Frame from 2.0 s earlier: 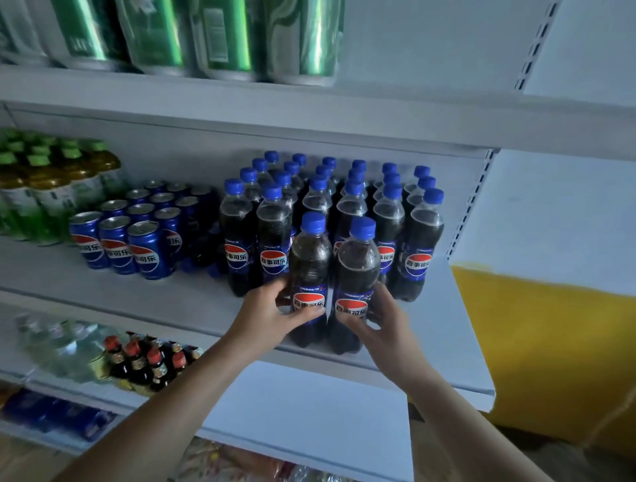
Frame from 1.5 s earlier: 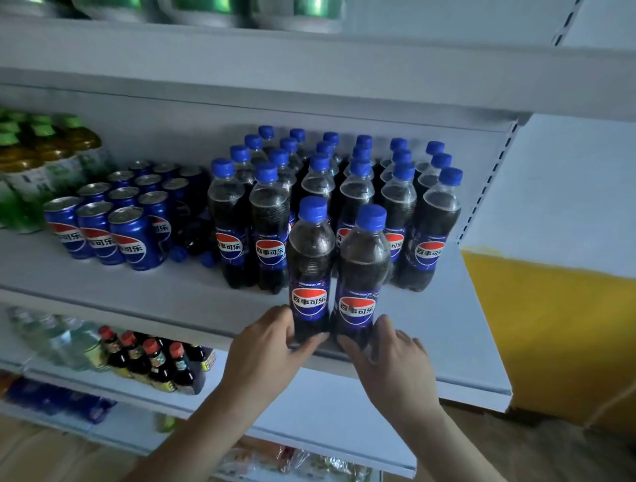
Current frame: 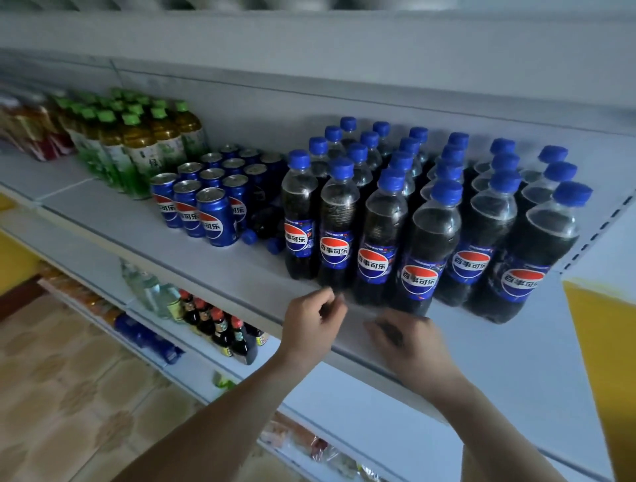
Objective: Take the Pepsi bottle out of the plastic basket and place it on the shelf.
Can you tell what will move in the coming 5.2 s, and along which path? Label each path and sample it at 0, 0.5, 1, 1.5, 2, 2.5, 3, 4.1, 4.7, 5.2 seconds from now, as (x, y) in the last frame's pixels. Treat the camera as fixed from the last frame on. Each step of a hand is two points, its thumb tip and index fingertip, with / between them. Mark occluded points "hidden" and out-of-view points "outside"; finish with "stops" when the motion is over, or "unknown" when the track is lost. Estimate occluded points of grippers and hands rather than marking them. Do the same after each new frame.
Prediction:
Pepsi bottle with blue cap: (279, 237) (279, 237) (268, 202) (230, 203) (198, 238) (280, 261) (355, 282) (365, 280) (359, 280) (360, 282)
Pepsi bottle with blue cap: (263, 223) (263, 223) (263, 223) (263, 223) (263, 223) (263, 223) (268, 208) (225, 221) (244, 221) (266, 235)
left hand: (337, 299)/(318, 315) (273, 241)/(261, 251) (273, 199)/(258, 202) (265, 150)/(228, 161) (248, 170)/(207, 182) (299, 184)/(249, 214) (253, 244)/(249, 225) (235, 172)/(221, 174) (263, 219)/(263, 203) (274, 289)/(272, 265)
right hand: (371, 326)/(387, 340) (341, 302)/(347, 319) (342, 303)/(349, 321) (344, 305)/(350, 319) (321, 303)/(333, 319) (289, 297)/(328, 280) (331, 315)/(356, 292) (334, 325)/(354, 299) (327, 322)/(354, 299) (332, 321)/(361, 304)

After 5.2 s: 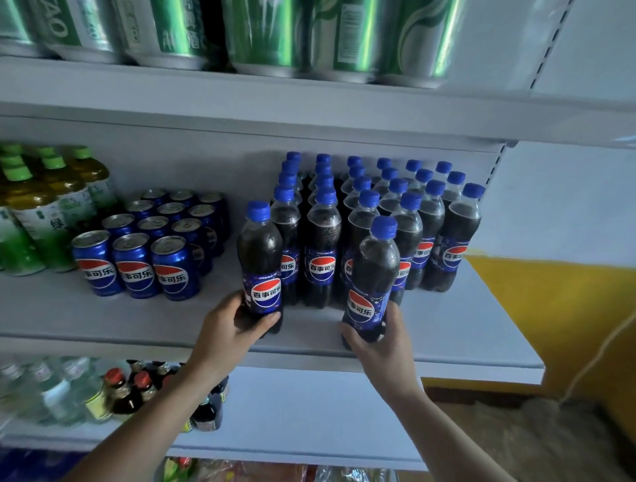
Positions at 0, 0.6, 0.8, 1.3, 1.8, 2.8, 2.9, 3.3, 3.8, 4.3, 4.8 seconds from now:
Pepsi bottle with blue cap: (372, 283) (487, 293) (492, 290) (496, 287) (487, 275) (472, 261) stops
Pepsi bottle with blue cap: (261, 268) (424, 283) (448, 279) (454, 276) (440, 268) (438, 262) stops
left hand: (276, 320)/(264, 298) (422, 335)/(415, 310) (448, 330)/(434, 298) (460, 323)/(425, 315) (448, 317)/(423, 327) (450, 306)/(439, 315) (477, 284)/(471, 283) (504, 239)/(486, 193) (502, 235)/(485, 187) (503, 237)/(488, 186) (518, 230)/(500, 184)
right hand: (343, 328)/(364, 305) (451, 343)/(464, 320) (463, 342)/(467, 312) (468, 341)/(491, 302) (471, 322)/(480, 306) (472, 303)/(476, 287) (480, 289)/(476, 282) (468, 253)/(442, 254) (460, 222)/(428, 226) (457, 227)/(434, 227) (489, 250)/(459, 243)

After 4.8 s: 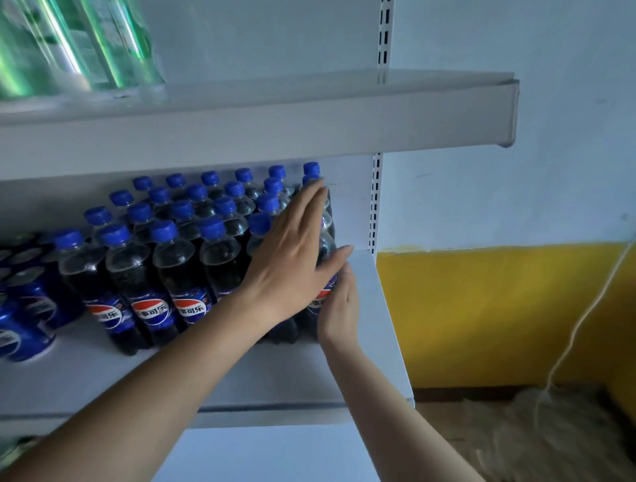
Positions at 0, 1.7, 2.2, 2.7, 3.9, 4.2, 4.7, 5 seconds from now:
group of blue Pepsi cans: (28, 293) (28, 293) (28, 293) (28, 293) (44, 292) (48, 291) (80, 293) (78, 295)
left hand: (345, 245)/(320, 192) (94, 348)/(87, 337) (85, 247)/(122, 253) (106, 262)/(129, 261) outside outside outside outside
right hand: (344, 265)/(329, 256) (133, 343)/(118, 343) (110, 354)/(98, 351) (109, 354)/(101, 340) outside outside (67, 257)/(62, 270) (57, 251)/(48, 261)

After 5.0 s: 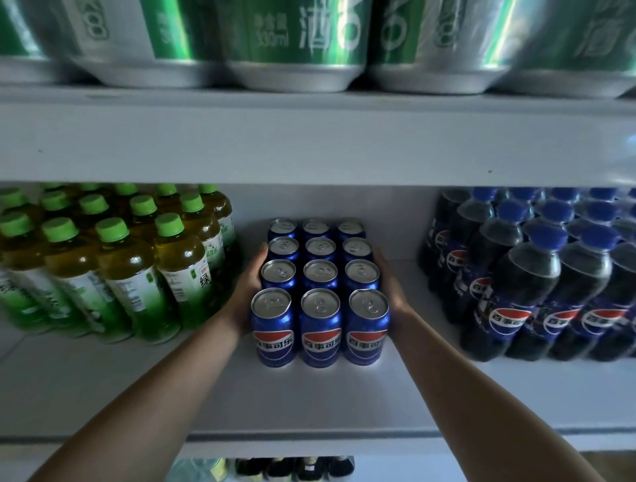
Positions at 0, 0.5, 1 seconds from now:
left hand: (272, 246)/(301, 251) (273, 229)/(299, 246) (315, 367)/(255, 281)
right hand: (370, 244)/(340, 254) (380, 232)/(347, 245) (334, 356)/(390, 286)

